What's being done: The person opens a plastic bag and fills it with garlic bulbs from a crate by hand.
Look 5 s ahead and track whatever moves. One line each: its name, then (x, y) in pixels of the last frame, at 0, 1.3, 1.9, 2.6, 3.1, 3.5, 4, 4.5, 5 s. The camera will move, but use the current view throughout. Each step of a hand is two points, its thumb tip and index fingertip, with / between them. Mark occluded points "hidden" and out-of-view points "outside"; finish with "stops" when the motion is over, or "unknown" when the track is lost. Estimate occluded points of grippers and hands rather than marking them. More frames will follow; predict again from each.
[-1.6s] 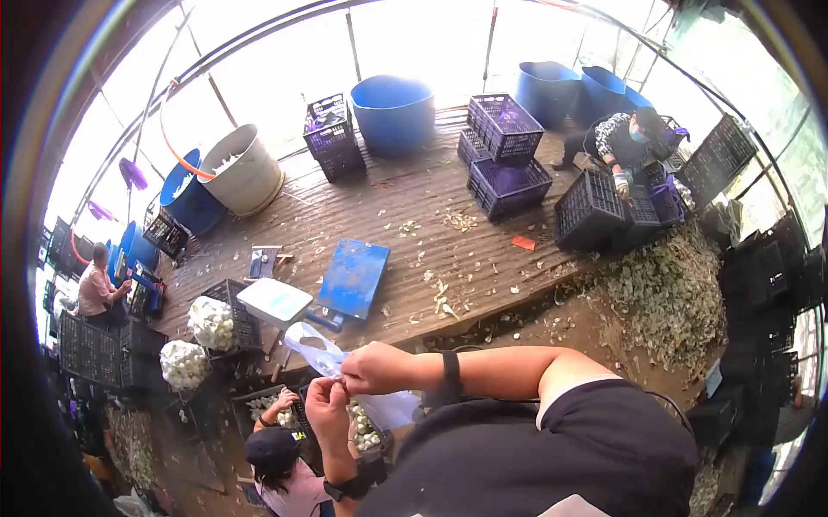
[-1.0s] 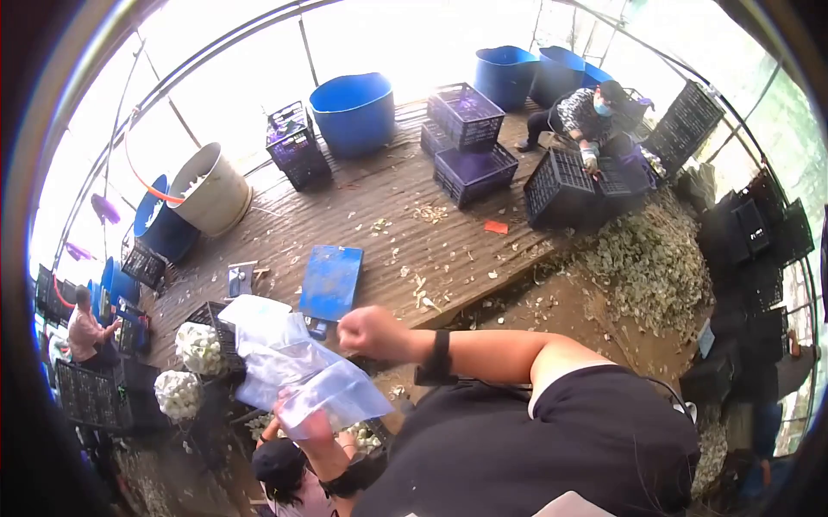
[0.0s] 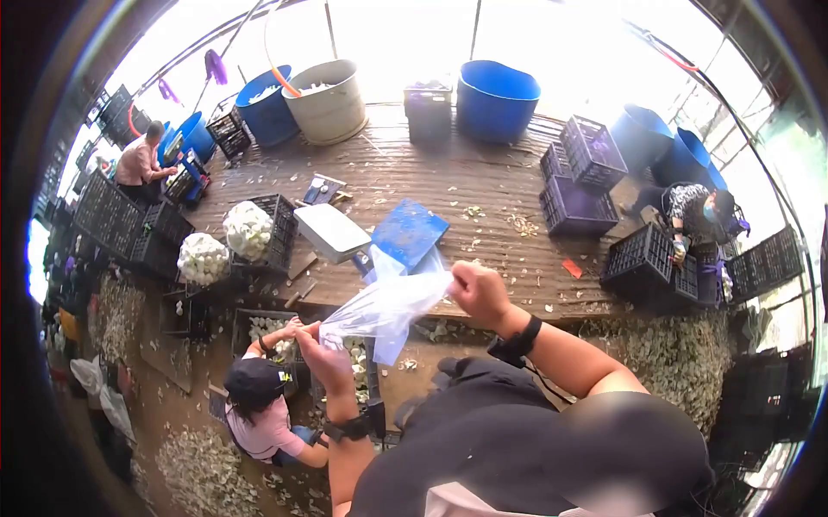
clear plastic bag: (388, 304) (365, 306) (380, 317) (361, 348) (369, 364) (402, 375) (297, 356) (454, 389) (428, 379)
left hand: (326, 328)/(318, 326) (313, 327)/(310, 319) (305, 341)/(307, 342) (375, 335)/(359, 337) (361, 420)/(353, 415) (405, 434)/(405, 429) (328, 447)/(312, 443) (472, 448)/(468, 456) (504, 467)/(508, 469)
right hand: (452, 280)/(458, 279) (421, 279)/(412, 271) (454, 297)/(414, 252) (405, 354)/(356, 316) (378, 310)/(375, 309) (414, 326)/(416, 332) (345, 262)/(338, 266) (475, 361)/(475, 347) (462, 367)/(461, 351)

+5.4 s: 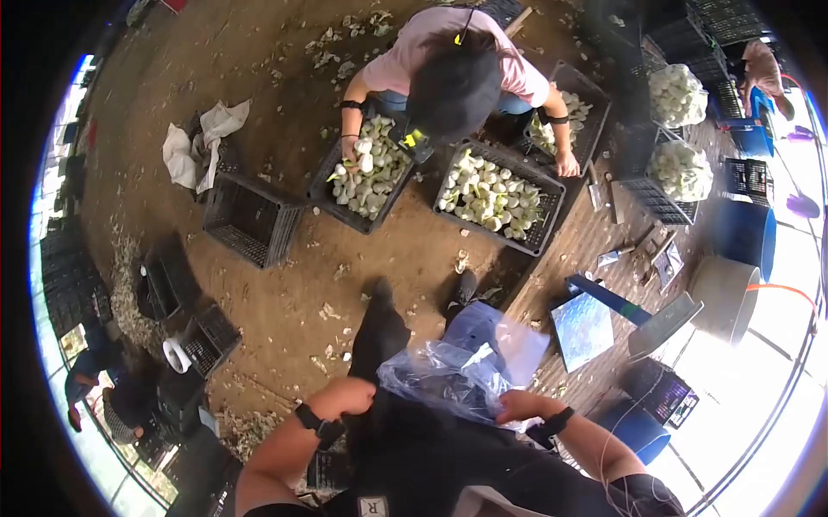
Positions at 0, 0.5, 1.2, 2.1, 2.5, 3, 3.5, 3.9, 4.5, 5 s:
clear plastic bag: (463, 362) (458, 345) (401, 236) (327, 192) (359, 207) (434, 236) (506, 243) (523, 216) (512, 251) (530, 246)
left hand: (369, 402)/(367, 397) (425, 345)/(434, 332) (373, 272)/(379, 268) (326, 184)/(330, 170) (332, 198)/(344, 186) (440, 229)/(455, 210) (482, 274)/(477, 245) (506, 209)/(515, 183) (492, 230)/(494, 219) (505, 240)/(496, 233)
right hand: (497, 420)/(502, 409) (497, 372)/(493, 361) (403, 258)/(408, 257) (347, 191)/(344, 186) (407, 194)/(400, 197) (460, 235)/(454, 239) (564, 232)/(567, 227) (541, 226)/(544, 223) (537, 255)/(538, 247) (522, 252)/(539, 235)

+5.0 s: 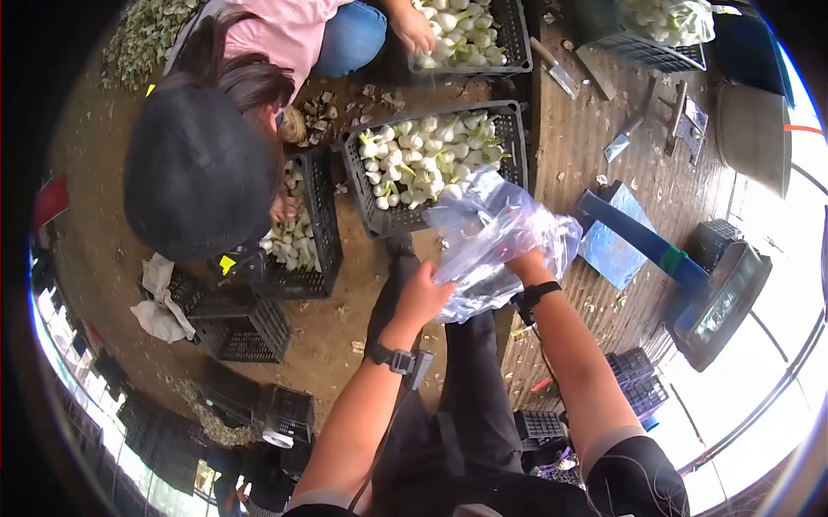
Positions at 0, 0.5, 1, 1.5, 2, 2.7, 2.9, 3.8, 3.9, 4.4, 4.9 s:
clear plastic bag: (498, 246) (478, 265) (484, 263) (467, 259) (474, 253) (522, 240) (503, 212) (500, 200) (502, 201) (500, 192) (526, 200)
white garlic bulb with green stem: hidden hidden hidden hidden (421, 162) (566, 235) (514, 263) (480, 179) (469, 180) (478, 179) hidden
left hand: (453, 280)/(438, 271) (463, 305)/(456, 297) (487, 288)/(485, 282) (482, 279)/(480, 273) (478, 271)/(474, 267) (486, 250)/(479, 247) (475, 238)/(469, 237) (490, 246)/(490, 239) (477, 244)/(477, 240) (475, 236)/(467, 228) (515, 266)/(516, 260)
right hand: (496, 240)/(507, 210) (484, 195)/(479, 187) (442, 188)/(448, 184) (387, 160)/(385, 143) (408, 140)/(402, 147) (582, 221)/(559, 218) (513, 266)/(507, 257) (509, 172)/(503, 168) (509, 180)/(516, 169) (498, 231)/(499, 224) (431, 140)/(461, 116)

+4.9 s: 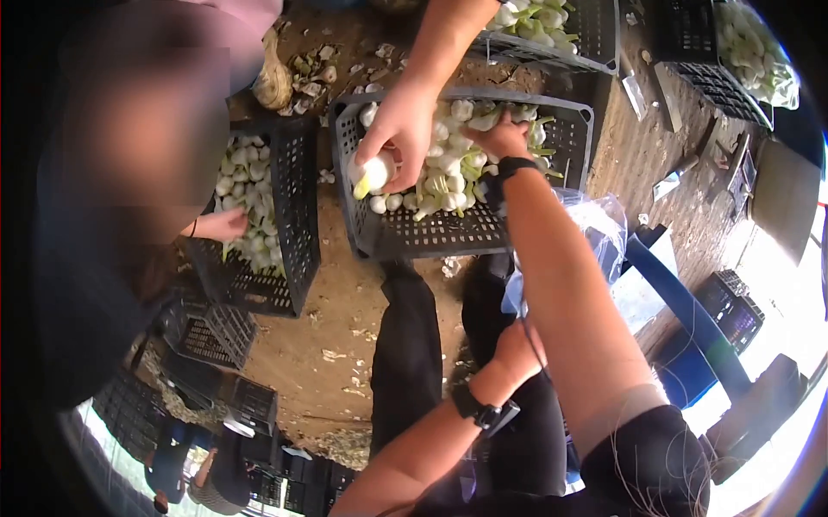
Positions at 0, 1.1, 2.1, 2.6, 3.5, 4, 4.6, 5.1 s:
clear plastic bag: (580, 246) (567, 254) (564, 252) (567, 252) (564, 254) (554, 244) (536, 259) (520, 256)
handful of white garlic bulbs: hidden hidden hidden (482, 157) (475, 167) (388, 186) (582, 286) hidden
left hand: (550, 333)/(550, 322) (542, 333)/(555, 328) (558, 342)/(553, 331) (546, 340)/(539, 338) (548, 342)/(542, 333) (555, 331)/(560, 323) (493, 276)/(503, 271) (481, 281)/(480, 269)
right hand: (463, 134)/(507, 109) (476, 176)/(483, 163) (465, 168)/(474, 158) (475, 162)/(471, 147) (469, 173)/(461, 167) (388, 191)/(371, 183) (596, 251)/(582, 251) (571, 232)/(587, 211)

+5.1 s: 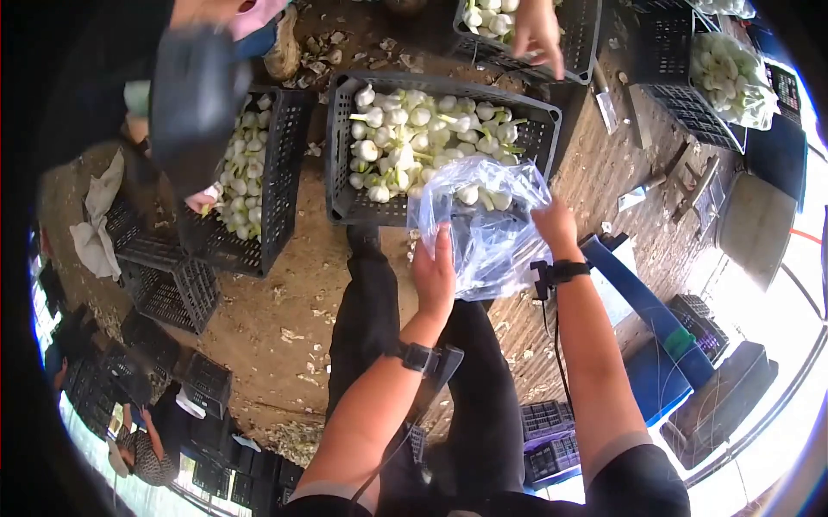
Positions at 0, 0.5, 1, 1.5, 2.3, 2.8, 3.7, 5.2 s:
clear plastic bag: (481, 226) (476, 258) (507, 282) (479, 269) (479, 284) (462, 277) (478, 280) (450, 265)
left hand: (443, 234)/(443, 229) (397, 268)/(389, 260) (410, 267)/(399, 249) (365, 245)/(356, 241) (372, 261)/(364, 255) (369, 271)/(363, 257) (398, 308)/(384, 291) (434, 314)/(420, 308)
right hand: (531, 215)/(548, 199) (552, 262)/(560, 254) (596, 275)/(594, 271) (578, 278)/(571, 279) (578, 285)/(580, 284) (574, 275)/(573, 279) (550, 302)/(553, 281) (471, 168)/(463, 161)

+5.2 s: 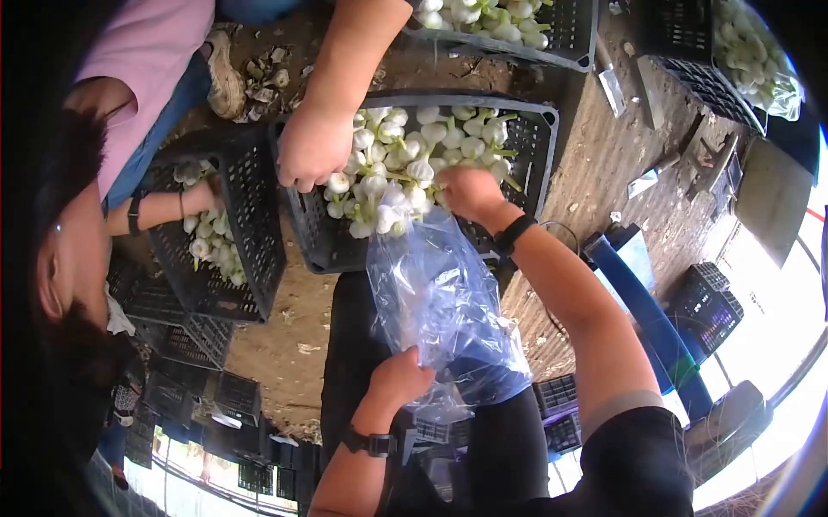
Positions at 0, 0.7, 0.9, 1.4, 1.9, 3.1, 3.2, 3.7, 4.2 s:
clear plastic bag: (440, 310) (440, 308) (446, 312) (444, 317) (445, 314) (442, 295) (445, 301) (468, 319) (468, 332)
handful of white garlic bulbs: (446, 191) (448, 173) (443, 147) (366, 193) (378, 179) (375, 246) (381, 241) (436, 233) (443, 249)
left hand: (427, 369)/(415, 357) (432, 369)/(421, 355) (432, 370)/(420, 357) (435, 372)/(426, 362) (437, 372)/(428, 361) (433, 381)/(437, 364) (449, 379)/(453, 362) (471, 414)/(475, 403) (467, 429)/(474, 422)
right hand: (453, 193)/(443, 185) (435, 158)/(443, 127) (434, 141)/(430, 131) (374, 201)/(364, 197) (387, 181)/(383, 160) (419, 315)/(416, 287) (465, 348)/(461, 329) (496, 196)/(487, 179) (461, 192)/(452, 167)

